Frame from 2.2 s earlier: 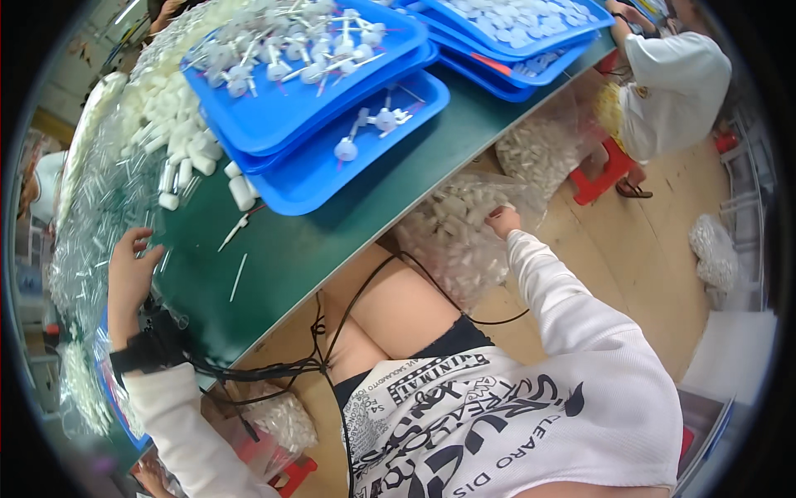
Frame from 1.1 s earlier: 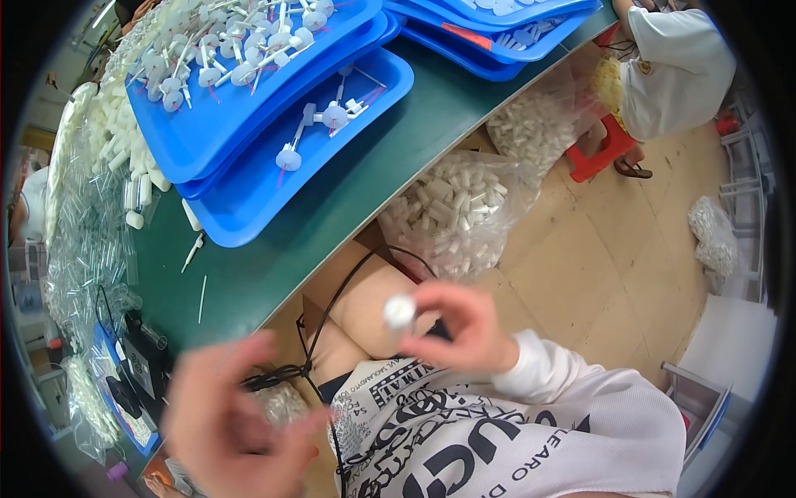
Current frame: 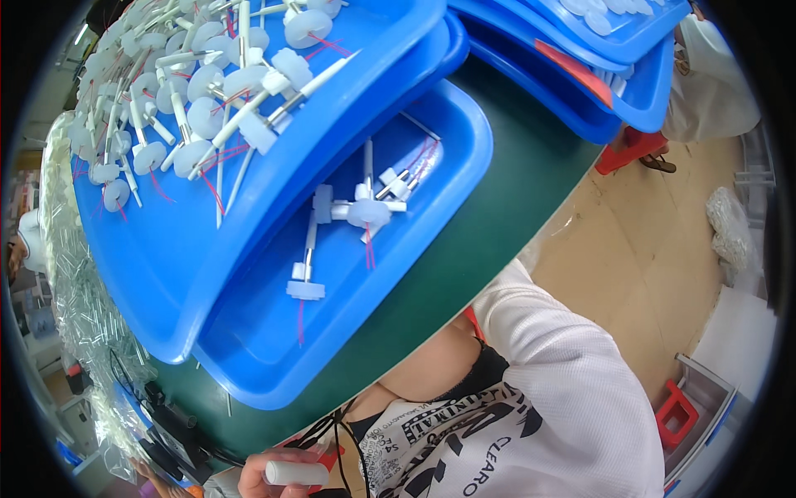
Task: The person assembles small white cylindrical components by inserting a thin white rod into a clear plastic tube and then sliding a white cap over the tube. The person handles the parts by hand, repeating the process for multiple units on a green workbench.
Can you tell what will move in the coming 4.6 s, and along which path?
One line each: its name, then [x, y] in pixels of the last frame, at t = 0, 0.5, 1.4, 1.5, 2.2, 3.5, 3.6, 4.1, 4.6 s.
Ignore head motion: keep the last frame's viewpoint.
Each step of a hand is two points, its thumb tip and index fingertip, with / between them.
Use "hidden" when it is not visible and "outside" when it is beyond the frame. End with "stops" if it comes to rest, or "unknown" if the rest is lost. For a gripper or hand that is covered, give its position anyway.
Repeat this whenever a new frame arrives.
white cylinder in capped clear sleeve: [296, 474] [283, 460] [380, 462] [381, 463] [372, 467] [394, 497] [396, 492] outside [393, 491]
thin white rod: hidden hidden [526, 422] [524, 448] [415, 484] [442, 471] [436, 475] [432, 490] [424, 481]
empty clear plastic tube: hidden hidden [345, 484] [345, 485] hidden hidden hidden outside outside
left hand: [298, 482]/[286, 453] [280, 471]/[271, 443] [383, 461]/[352, 457] [384, 463]/[354, 459] [382, 467]/[342, 467] outside outside/[349, 495] outside/[348, 494] [385, 496]/[357, 490]

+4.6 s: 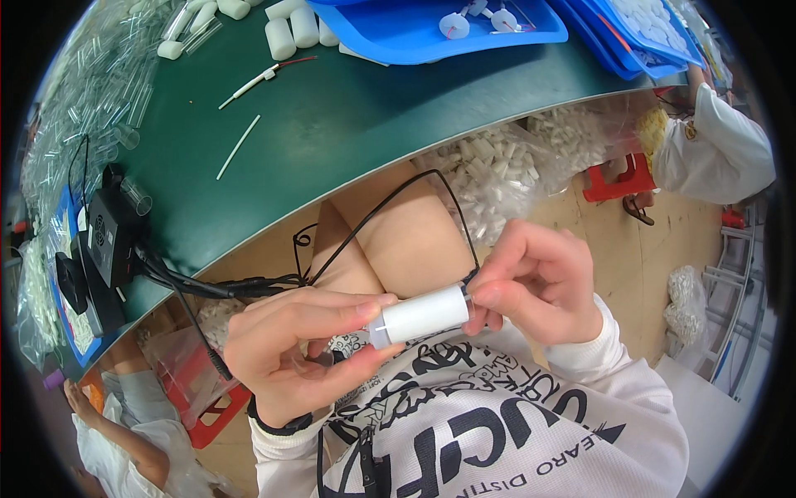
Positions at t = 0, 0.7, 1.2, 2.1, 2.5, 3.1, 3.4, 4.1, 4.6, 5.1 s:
white cylinder in capped clear sleeve: [419, 316] [413, 305] [403, 309] [413, 294] [415, 278] [423, 300] [425, 307] [425, 354] [448, 321] [448, 306]
thin white rod: [470, 298] [462, 289] [476, 286] [479, 276] [464, 263] [470, 290] [472, 305] [481, 366] [512, 310] [497, 280]
empty clear plastic tube: [315, 360] [308, 346] [295, 332] [310, 329] [316, 314] [313, 342] [313, 349] [343, 323] [338, 364] [345, 376]
left hand: [393, 339]/[372, 302] [383, 335]/[368, 290] [381, 342]/[352, 285] [385, 319]/[365, 273] [384, 305]/[366, 258] [392, 325]/[378, 282] [402, 336]/[385, 290] [397, 372]/[379, 308] [426, 350]/[402, 312] [416, 328]/[399, 310]
right hand: [479, 291]/[484, 289] [463, 279]/[463, 285] [482, 296]/[487, 276] [487, 245]/[477, 272] [473, 252]/[473, 280] [475, 286]/[487, 307] [475, 299]/[488, 307] [465, 419]/[489, 374] [498, 328]/[519, 307] [487, 270]/[500, 279]

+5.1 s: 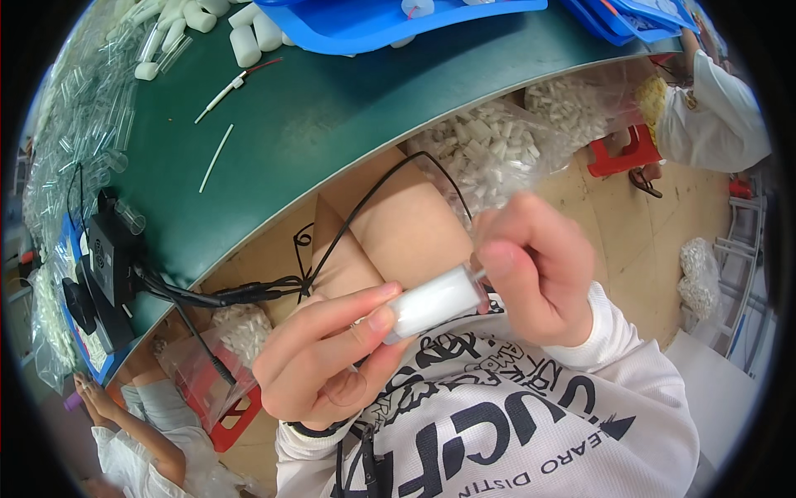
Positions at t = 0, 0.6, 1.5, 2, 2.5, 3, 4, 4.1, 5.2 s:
white cylinder in capped clear sleeve: [433, 303] [421, 353] [416, 367] [418, 366] [422, 365] [430, 382] [414, 365] [413, 364] [388, 420]
thin white rod: [480, 274] [459, 329] [444, 362] [443, 361] [453, 366] [464, 372] [453, 345] [454, 345] [463, 437]
empty clear plastic tube: [336, 377] [348, 383] [363, 384] [365, 385] hidden hidden [349, 393] [349, 392] [338, 372]
left hand: [404, 326]/[378, 310] [399, 374]/[391, 350] [400, 384]/[396, 365] [403, 383]/[400, 364] [407, 385]/[401, 361] [413, 406]/[399, 380] [400, 393]/[380, 360] [401, 391]/[380, 359] [350, 419]/[368, 378]
right hand: [466, 264]/[485, 272] [460, 345]/[463, 339] [449, 369]/[447, 358] [461, 365]/[451, 358] [454, 363]/[455, 361] [468, 372]/[466, 368] [462, 347]/[457, 335] [463, 345]/[457, 333] [512, 444]/[498, 405]

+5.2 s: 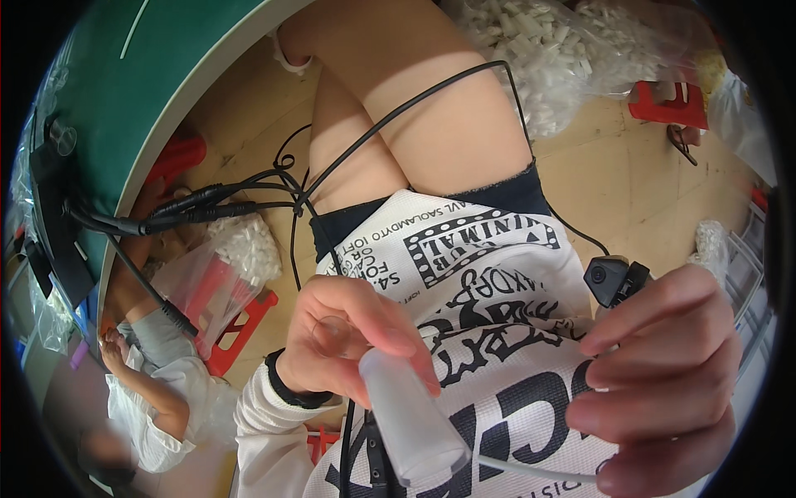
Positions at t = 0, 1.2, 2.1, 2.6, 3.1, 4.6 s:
white cylinder in capped clear sleeve: [412, 420] [443, 373] [456, 259] [430, 177] [445, 200] [444, 234]
thin white rod: [535, 472] [508, 407] [506, 235] [497, 159] [518, 200] hidden
empty clear plastic tube: [333, 335] [339, 331] [366, 327] [310, 239] [319, 241] [373, 274]
left hand: [352, 411]/[383, 348] [396, 394]/[402, 323] [421, 297]/[407, 259] [399, 220]/[373, 166] [395, 235]/[383, 171] [445, 256]/[426, 212]
right hand: [600, 487]/[603, 434] [530, 460]/[542, 391] [494, 222]/[498, 246] [529, 138]/[511, 190] [525, 194]/[504, 185] [499, 227]/[478, 196]

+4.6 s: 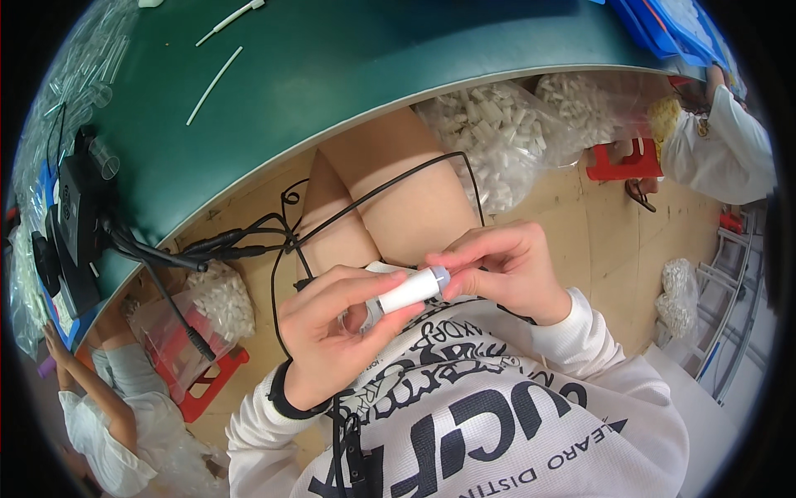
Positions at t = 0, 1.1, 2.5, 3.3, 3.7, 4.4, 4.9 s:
white cylinder in capped clear sleeve: [410, 291] [431, 294] [443, 214] [456, 228] [441, 246] [423, 128] [397, 59]
thin white rod: hidden hidden hidden [380, 240] [393, 268] [318, 160] [312, 98]
empty clear plastic tube: [359, 319] hidden hidden [316, 295] hidden hidden [219, 182]
left hand: [411, 308]/[398, 276] [408, 312]/[419, 302] [365, 222]/[340, 190] [357, 262]/[355, 251] [372, 287]/[371, 268] [300, 175]/[289, 139] [303, 114]/[288, 85]
right hand: [450, 286]/[435, 265] [464, 286]/[443, 267] [467, 216]/[464, 196] [492, 218]/[475, 190] [480, 243]/[464, 203] [480, 151]/[465, 79] [441, 89]/[429, 18]

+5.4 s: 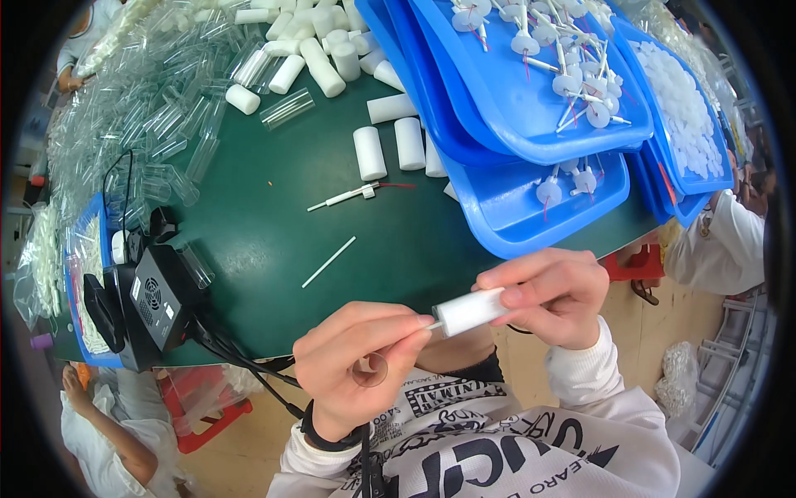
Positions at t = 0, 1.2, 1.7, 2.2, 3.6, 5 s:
white cylinder in capped clear sleeve: [474, 311] [492, 351] [491, 329] [480, 335] [420, 373] [439, 348]
thin white rod: [433, 326] [449, 367] [433, 353] [445, 358] [457, 386] [460, 347]
empty clear plastic tube: [368, 370] [393, 408] [377, 391] [386, 403] [374, 417] hidden
left hand: [424, 326]/[422, 316] [437, 368]/[435, 363] [428, 354]/[431, 339] [424, 364]/[429, 353] [423, 360]/[412, 338] [437, 352]/[427, 329]
right hand: [494, 322]/[500, 291] [507, 358]/[514, 335] [506, 344]/[512, 308] [496, 345]/[496, 305] [478, 375]/[482, 378] [470, 338]/[483, 334]

